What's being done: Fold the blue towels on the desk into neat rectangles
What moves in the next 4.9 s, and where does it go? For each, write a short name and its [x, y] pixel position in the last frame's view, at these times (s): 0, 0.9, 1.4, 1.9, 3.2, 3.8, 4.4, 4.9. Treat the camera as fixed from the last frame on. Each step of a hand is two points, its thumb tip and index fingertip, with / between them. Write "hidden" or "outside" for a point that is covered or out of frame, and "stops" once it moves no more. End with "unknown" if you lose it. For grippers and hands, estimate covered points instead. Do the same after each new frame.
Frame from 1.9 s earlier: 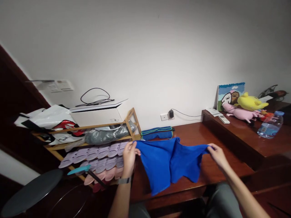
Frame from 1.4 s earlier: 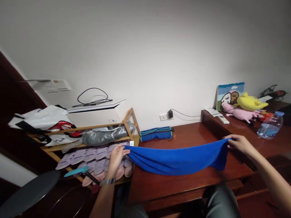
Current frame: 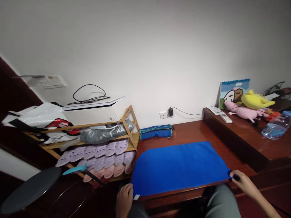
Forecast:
blue towel with white tag: [179, 167] [178, 168] [178, 165] [176, 166] [176, 160] stops
left hand: [131, 188]/[135, 188] [142, 157]/[142, 158] [139, 152]/[140, 151] [145, 157]/[145, 152] [145, 157]/[143, 151] [146, 157]/[145, 151] stops
right hand: [230, 177]/[230, 177] [197, 160]/[197, 155] [197, 161]/[197, 155] [195, 158]/[195, 153] [204, 145]/[206, 140] [154, 157]/[155, 150] [204, 146]/[206, 141] [193, 145]/[194, 140]

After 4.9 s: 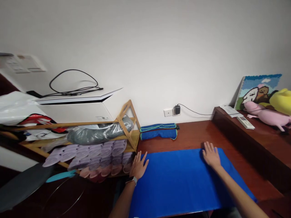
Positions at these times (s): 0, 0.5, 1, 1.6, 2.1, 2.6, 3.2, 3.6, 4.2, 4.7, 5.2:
right hand: [202, 150]/[203, 143] [162, 162]/[162, 153] [215, 153]/[215, 146] [169, 158]/[168, 149] [200, 155]/[201, 147] [214, 154]/[216, 147] [155, 164]/[156, 155] [212, 154]/[214, 147] [212, 152]/[214, 146] [158, 164]/[159, 154] [210, 152]/[212, 145]

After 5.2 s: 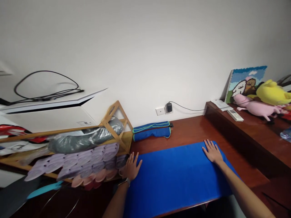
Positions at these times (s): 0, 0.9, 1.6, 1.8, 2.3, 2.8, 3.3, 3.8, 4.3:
left hand: [141, 160]/[138, 152] [139, 161]/[138, 153] [136, 192]/[137, 179] [136, 192]/[137, 178] [136, 190]/[137, 177] [140, 169]/[139, 160] [138, 164]/[137, 156] [140, 162]/[138, 154] [139, 161]/[138, 154]
right hand: [203, 147]/[206, 140] [198, 149]/[200, 141] [149, 190]/[150, 174] [180, 175]/[181, 163] [222, 165]/[223, 156] [185, 161]/[185, 151] [205, 152]/[205, 145] [178, 151]/[179, 144] [209, 145]/[212, 139]

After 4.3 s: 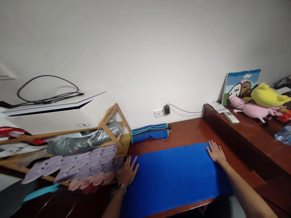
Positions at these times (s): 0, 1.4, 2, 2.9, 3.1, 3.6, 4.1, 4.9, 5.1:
right hand: [207, 147]/[209, 141] [207, 149]/[210, 143] [156, 163]/[156, 155] [206, 147]/[209, 142] [199, 146]/[202, 141] [162, 159]/[163, 150] [205, 148]/[208, 142] [154, 165]/[155, 155] [178, 156]/[178, 147]

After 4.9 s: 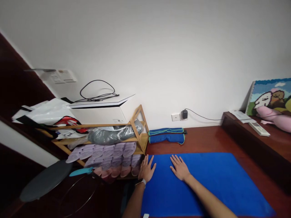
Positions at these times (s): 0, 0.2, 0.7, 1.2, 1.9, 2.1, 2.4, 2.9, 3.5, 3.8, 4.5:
right hand: [171, 165]/[171, 157] [195, 161]/[195, 153] [223, 158]/[225, 152] [190, 158]/[189, 151] [225, 159]/[227, 152] [226, 159]/[228, 152] [215, 154]/[216, 149] [180, 162]/[179, 154] [221, 158]/[222, 152] [225, 157]/[227, 152] [172, 165]/[172, 157]

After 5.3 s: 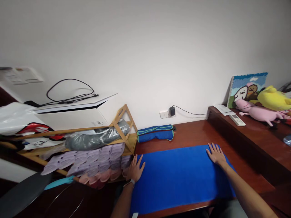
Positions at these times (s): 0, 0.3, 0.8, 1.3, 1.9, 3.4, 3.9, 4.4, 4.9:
left hand: [143, 162]/[142, 155] [144, 162]/[142, 155] [144, 162]/[142, 155] [143, 162]/[141, 154] [144, 162]/[141, 155] [142, 177]/[143, 168] [147, 186]/[148, 173] [147, 184]/[148, 173] [147, 168]/[148, 160]
right hand: [207, 149]/[210, 143] [193, 148]/[195, 141] [165, 161]/[166, 152] [213, 150]/[216, 144] [175, 153]/[175, 145] [178, 172]/[178, 161] [164, 183]/[165, 170] [228, 172]/[227, 162] [177, 161]/[175, 152]

